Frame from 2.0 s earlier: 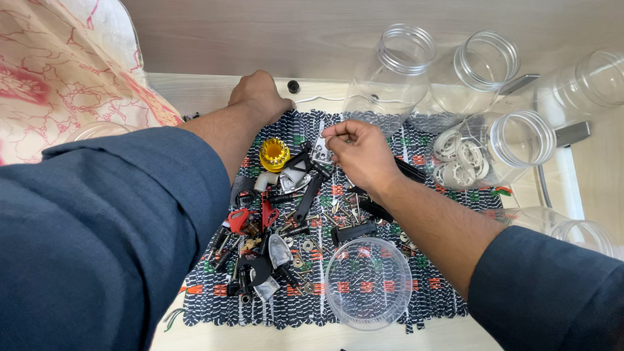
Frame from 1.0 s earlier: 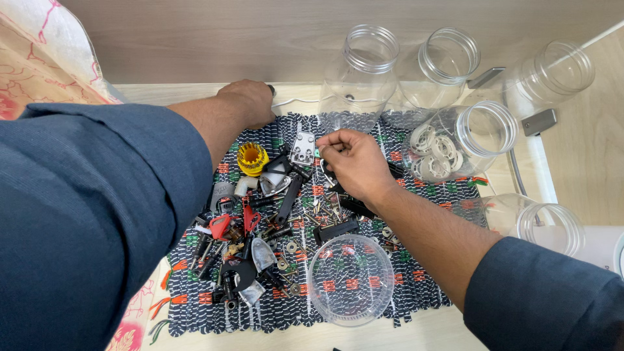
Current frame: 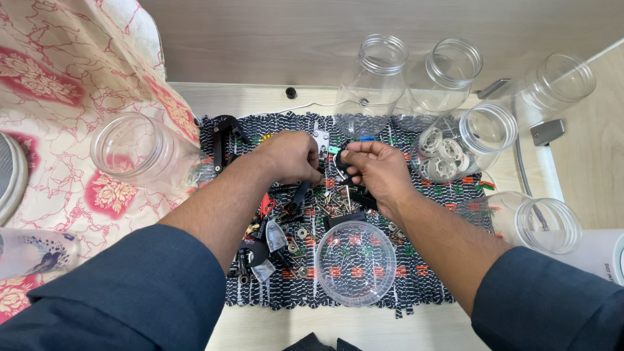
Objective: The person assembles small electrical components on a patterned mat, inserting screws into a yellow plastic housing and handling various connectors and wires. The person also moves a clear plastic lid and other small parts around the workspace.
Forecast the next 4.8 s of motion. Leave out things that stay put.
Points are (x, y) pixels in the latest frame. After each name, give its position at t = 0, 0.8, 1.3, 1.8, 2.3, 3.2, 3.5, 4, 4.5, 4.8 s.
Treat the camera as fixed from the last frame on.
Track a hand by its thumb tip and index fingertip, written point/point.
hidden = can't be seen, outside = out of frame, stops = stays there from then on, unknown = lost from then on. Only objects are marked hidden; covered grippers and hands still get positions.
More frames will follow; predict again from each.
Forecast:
left hand: (315, 184)/(308, 174) (315, 126)/(306, 116) (313, 120)/(308, 116) (321, 166)/(315, 153) (341, 231)/(332, 216) (352, 307)/(338, 294) (345, 306)/(339, 293) (331, 291)/(334, 305) (299, 296)/(296, 282) (283, 278)/(278, 268)
right hand: (344, 155)/(346, 150) (343, 155)/(347, 150) (348, 156)/(350, 150) (354, 174)/(352, 165) (381, 217)/(373, 203) (392, 304)/(393, 281) (393, 306)/(393, 285) (391, 268)/(392, 294) (373, 252)/(363, 268) (354, 237)/(356, 247)

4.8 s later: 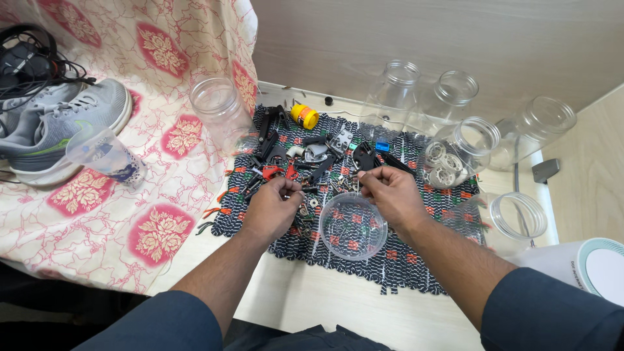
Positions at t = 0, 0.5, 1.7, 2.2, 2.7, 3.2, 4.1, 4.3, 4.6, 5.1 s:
yellow plastic bit holder: (304, 116) (304, 116) (307, 118) (312, 125) (346, 149) (370, 168) (307, 150) (305, 152) (302, 152) (286, 150)
left hand: (301, 194)/(298, 192) (278, 152)/(273, 138) (277, 122)/(268, 104) (277, 121)/(273, 106) (303, 161)/(298, 138) (321, 164)/(324, 145) (288, 173)/(278, 164) (283, 159)/(278, 144) (289, 156)/(286, 133) (282, 157)/(269, 133)
right hand: (360, 174)/(360, 185) (311, 133)/(314, 137) (290, 119)/(306, 100) (294, 126)/(303, 104) (329, 152)/(341, 131) (354, 173)/(368, 152) (294, 159)/(302, 134) (294, 160)/(301, 135) (296, 161)/(301, 137) (289, 120)/(292, 117)

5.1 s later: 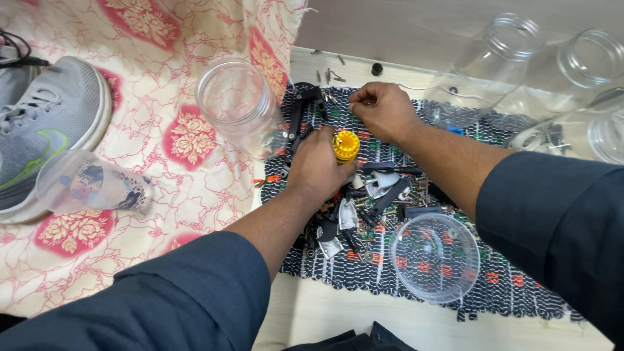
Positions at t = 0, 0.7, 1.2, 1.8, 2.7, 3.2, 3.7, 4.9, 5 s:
small metal screwdriver bit: hidden hidden (342, 124) (372, 120) (388, 147) (367, 142) (363, 149) hidden hidden
left hand: (354, 167)/(333, 131) (332, 146)/(327, 108) (330, 142)/(325, 118) (369, 136)/(370, 123) (336, 143)/(335, 137) (335, 148)/(330, 145) (337, 147)/(330, 141) (319, 141)/(316, 125) (317, 140)/(314, 124)
right hand: (354, 110)/(355, 104) (332, 96)/(328, 89) (353, 122)/(355, 111) (375, 122)/(375, 117) (392, 142)/(390, 144) (370, 146)/(371, 145) (366, 154)/(370, 149) (333, 103)/(318, 86) (332, 105)/(326, 91)

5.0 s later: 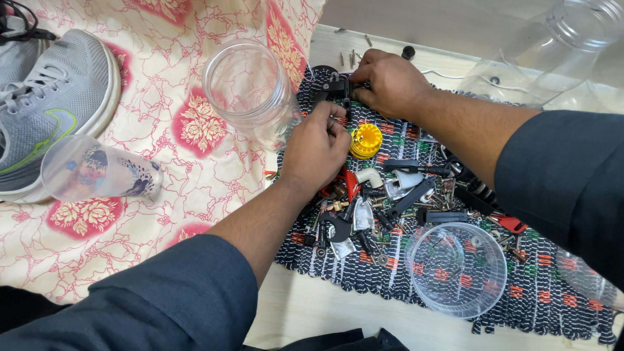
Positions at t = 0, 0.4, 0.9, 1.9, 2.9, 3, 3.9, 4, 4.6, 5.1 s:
small metal screwdriver bit: hidden hidden (375, 107) (397, 142) (386, 149) (386, 148) hidden hidden hidden hidden
left hand: (343, 132)/(340, 115) (344, 132)/(346, 124) (344, 126)/(336, 105) (397, 148)/(389, 146) (365, 144)/(362, 142) (365, 145)/(362, 143) (367, 149)/(365, 144) (366, 151)/(365, 146) (351, 148)/(347, 135) (339, 128)/(340, 104)
right hand: (359, 96)/(353, 81) (364, 100)/(368, 94) (380, 110)/(386, 106) (400, 145)/(399, 138) (391, 150)/(396, 144) (392, 150)/(395, 143) (392, 152)/(390, 144) (393, 152)/(390, 143) (401, 135)/(400, 128) (390, 130)/(395, 133)

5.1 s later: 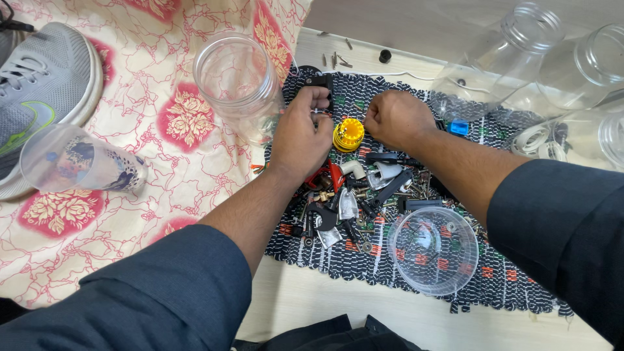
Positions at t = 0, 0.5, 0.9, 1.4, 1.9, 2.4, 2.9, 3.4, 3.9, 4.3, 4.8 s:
left hand: (324, 115)/(324, 92) (320, 114)/(321, 93) (337, 86)/(338, 75) (368, 110)/(366, 110) (333, 139)/(334, 146) (345, 138)/(343, 139) (351, 137)/(346, 135) (352, 138)/(348, 134) (351, 138)/(344, 135) (349, 143)/(342, 140) (334, 91)/(339, 79)
right hand: (373, 120)/(377, 123) (367, 99)/(376, 101) (380, 96)/(379, 100) (390, 109)/(390, 112) (376, 135)/(376, 131) (370, 144)/(371, 137) (375, 142)/(376, 127) (378, 137)/(382, 131) (380, 137)/(382, 133) (380, 133)/(382, 131) (371, 84)/(371, 82)

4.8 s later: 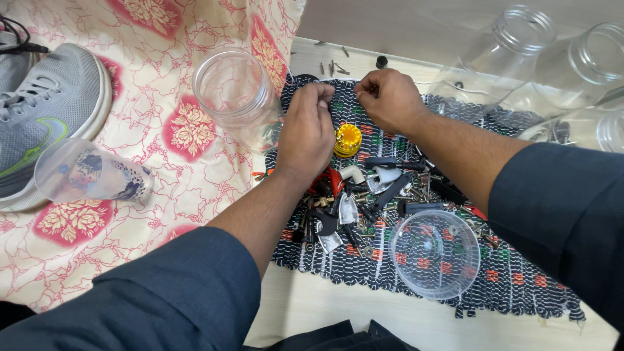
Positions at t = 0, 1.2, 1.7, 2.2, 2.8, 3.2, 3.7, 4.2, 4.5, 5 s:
small metal screwdriver bit: hidden (338, 64) (360, 66) (387, 68) (399, 84) (395, 108) (368, 143) hidden hidden hidden
left hand: (323, 104)/(326, 93) (334, 82)/(323, 76) (330, 67)/(328, 48) (336, 69)/(328, 64) (342, 64)/(330, 49) (368, 70)/(367, 69) (340, 119)/(336, 117) (335, 139)/(336, 135) (345, 132)/(345, 129) (354, 140)/(350, 115)
right hand: (360, 96)/(360, 93) (347, 64)/(346, 58) (348, 66)/(347, 61) (387, 74)/(390, 68) (405, 87)/(400, 90) (400, 110)/(393, 105) (374, 147)/(376, 143) (362, 149)/(365, 145) (357, 153)/(362, 131) (382, 133)/(383, 129)

